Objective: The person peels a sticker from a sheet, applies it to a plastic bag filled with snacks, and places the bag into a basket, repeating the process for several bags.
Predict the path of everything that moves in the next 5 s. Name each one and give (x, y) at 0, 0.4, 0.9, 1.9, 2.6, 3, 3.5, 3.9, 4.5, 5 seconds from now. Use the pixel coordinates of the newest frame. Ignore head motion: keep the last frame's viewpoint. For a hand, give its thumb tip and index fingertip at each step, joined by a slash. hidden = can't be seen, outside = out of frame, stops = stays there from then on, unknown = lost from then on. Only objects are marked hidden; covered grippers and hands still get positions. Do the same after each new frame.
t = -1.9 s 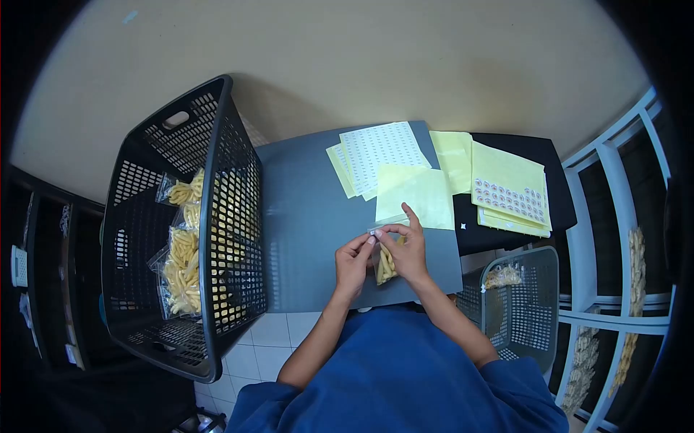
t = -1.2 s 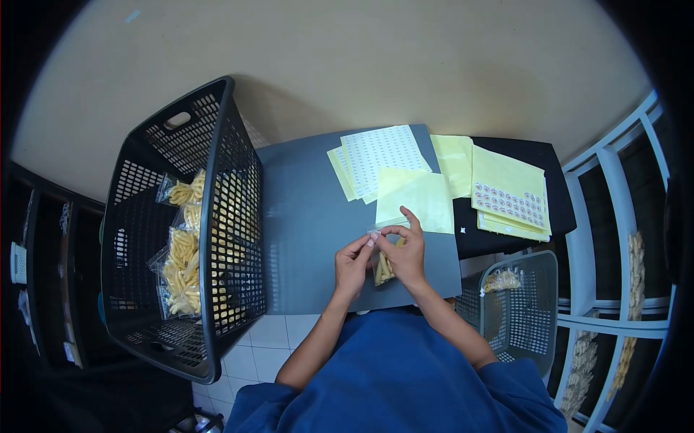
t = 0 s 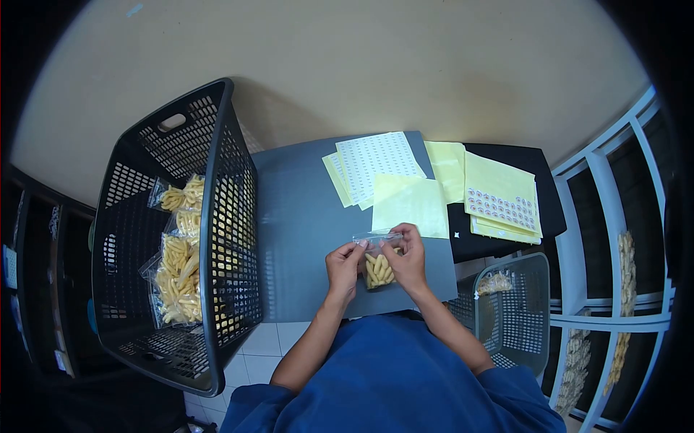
left hand: (362, 242)/(368, 245) (361, 240)/(366, 244) (386, 237)/(373, 219) (505, 207)/(509, 202) stops
right hand: (382, 244)/(390, 229) (383, 264)/(393, 244) (504, 233)/(503, 234) (516, 202)/(519, 201) (517, 200)/(521, 199) (516, 200)/(519, 200) (518, 199)/(520, 200) (521, 199)/(522, 200) (527, 197)/(527, 199) (527, 196)/(528, 195)

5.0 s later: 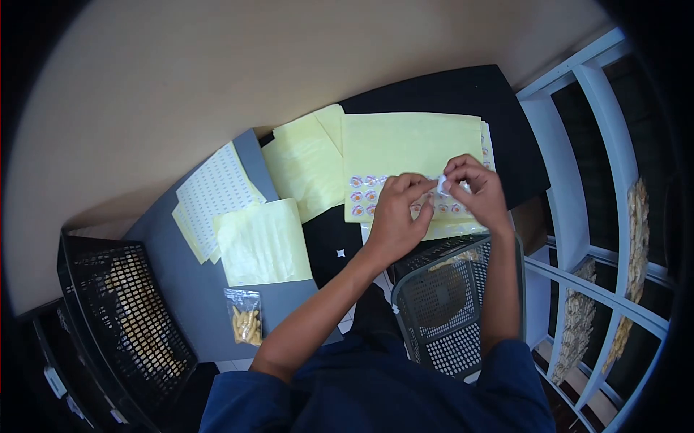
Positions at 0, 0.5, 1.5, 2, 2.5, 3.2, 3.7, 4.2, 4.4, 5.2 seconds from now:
clear bag of yellow snack sticks: (245, 317) (245, 317) (240, 321) (237, 325) (233, 328) (234, 326) (238, 329) (235, 333) stops
round pink and orange sticker: (442, 184) (320, 277) (240, 346) (225, 347) (225, 343) (228, 343) (230, 337) (226, 340) stops
small white label: (230, 299) (230, 299) (221, 299) (216, 301) (213, 304) (215, 304) (217, 303) (213, 307) stops
left hand: (428, 205)/(433, 185) (319, 292)/(323, 275) (238, 332)/(234, 316) (220, 329)/(227, 316) (220, 328)/(228, 316) (234, 339)/(228, 316) (229, 334)/(230, 317) (225, 329)/(226, 314) (225, 334)/(223, 315) (226, 338)/(218, 318)
right hand: (444, 187)/(447, 184) (337, 287)/(340, 273) (244, 346)/(250, 343) (227, 344)/(235, 340) (225, 338)/(235, 334) (228, 338)/(238, 333) (234, 338)/(243, 333) (229, 349)/(220, 338) (232, 350)/(222, 338) (226, 349)/(224, 338)

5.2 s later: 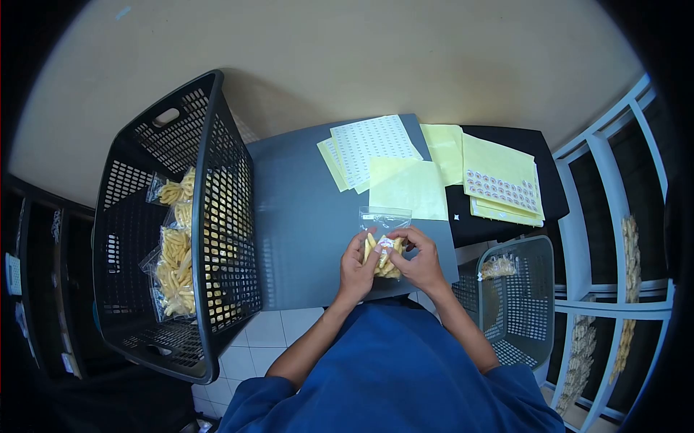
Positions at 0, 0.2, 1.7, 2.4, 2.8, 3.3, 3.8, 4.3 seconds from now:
clear bag of yellow snack sticks: (384, 246) (387, 253) (355, 268) (476, 265) (508, 288) (480, 278) (489, 270) hidden
round pink and orange sticker: (386, 245) (388, 253) (355, 268) (481, 266) hidden hidden hidden hidden
small white label: (368, 216) (376, 228) (340, 238) (477, 238) (518, 276) hidden hidden hidden
left hand: (380, 246)/(373, 227) (385, 255)/(376, 231) (337, 258)/(344, 245) (469, 253)/(473, 247) (523, 259)/(523, 244) (499, 245)/(504, 236) (504, 248)/(502, 242) (395, 275)/(393, 232)
right hand: (389, 249)/(391, 237) (390, 246)/(393, 242) (351, 268)/(361, 255) (485, 272)/(504, 244) (510, 289)/(511, 288) (471, 278)/(487, 280) (499, 280)/(493, 285) (479, 185)/(480, 181)

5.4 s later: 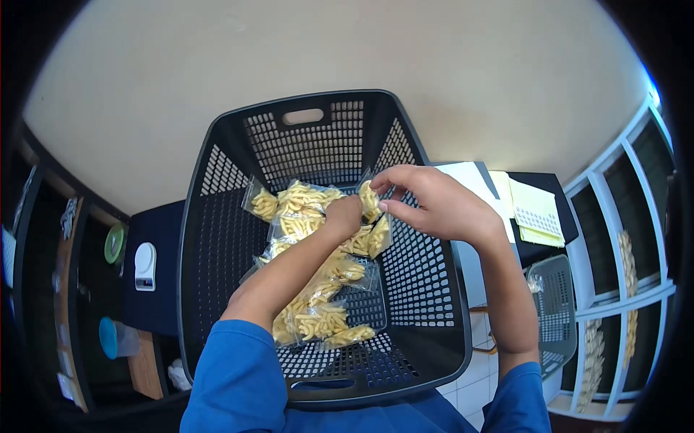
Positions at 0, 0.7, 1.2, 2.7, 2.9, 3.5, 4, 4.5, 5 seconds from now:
clear bag of yellow snack sticks: (370, 199) (490, 162) (578, 181) (495, 260) (483, 262) stops
pale yellow label backing sheet: (485, 222) (485, 222) (485, 222) (485, 222) (485, 222) (485, 222) (484, 220) (479, 223) (500, 204)
left hand: (356, 218)/(350, 205) (473, 152)/(482, 127) (575, 162)/(568, 158) (476, 246)/(475, 249) (466, 245)/(462, 248) (466, 234)/(462, 236) (451, 199)/(437, 194) (478, 225)/(474, 223) (493, 220)/(490, 219)
right hand: (385, 204)/(382, 188) (510, 135)/(504, 134) (578, 165)/(572, 163) (511, 245)/(508, 249) (529, 239)/(528, 250) (527, 223)/(524, 221) (496, 236)/(495, 222) (507, 227)/(506, 225) (524, 213)/(522, 208)

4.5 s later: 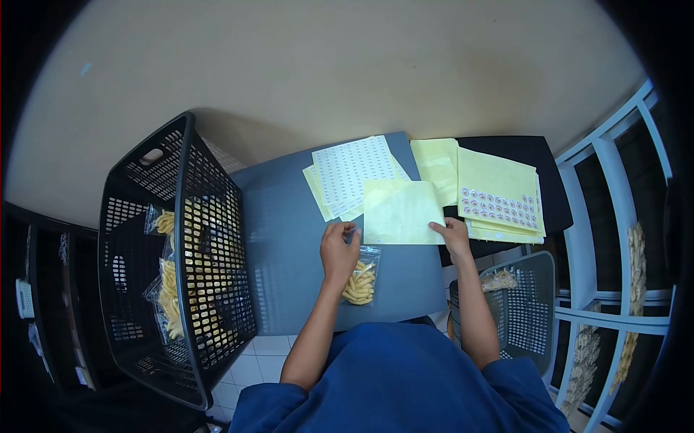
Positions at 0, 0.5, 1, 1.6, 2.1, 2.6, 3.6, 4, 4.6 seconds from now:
pale yellow label backing sheet: (403, 212) (411, 195) (372, 202) (380, 195) (372, 209) stops
small white label: hidden hidden (366, 236) (376, 231) (375, 243) (365, 250) (399, 264) (377, 272) (357, 263)
left hand: (358, 232)/(353, 228) (363, 232)/(366, 227) (356, 236)/(355, 232) (355, 233)/(346, 225) (360, 259)/(364, 246) (360, 267)/(365, 250) (356, 274)/(339, 257) (355, 267)/(357, 261) (353, 269)/(361, 260)
right hand: (433, 223)/(438, 218) (444, 212)/(445, 202) (378, 241)/(378, 237) (379, 231)/(380, 230) (383, 242)/(383, 242) (377, 254)/(377, 248) (401, 267)/(404, 264) (379, 275)/(383, 269) (360, 267)/(364, 263)

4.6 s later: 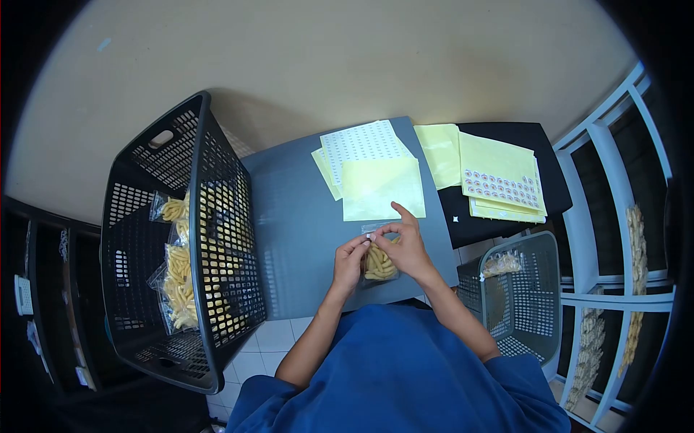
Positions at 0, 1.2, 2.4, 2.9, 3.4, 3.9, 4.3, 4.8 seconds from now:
clear bag of yellow snack sticks: (380, 255) (377, 260) (356, 252) (372, 254) (385, 242) stops
small white label: (370, 236) (366, 240) (336, 231) hidden hidden hidden hidden hidden
left hand: (366, 242)/(373, 234) (363, 245)/(372, 238) (335, 229)/(346, 233) (356, 231)/(365, 236) (402, 217)/(393, 204) (514, 188)/(516, 181) (516, 189)/(523, 174) (515, 190)/(523, 174)
right hand: (374, 238)/(377, 235) (370, 240)/(377, 237) (366, 248)/(372, 235) (377, 262)/(380, 250) (495, 204)/(498, 200) (530, 180)/(531, 179) stops

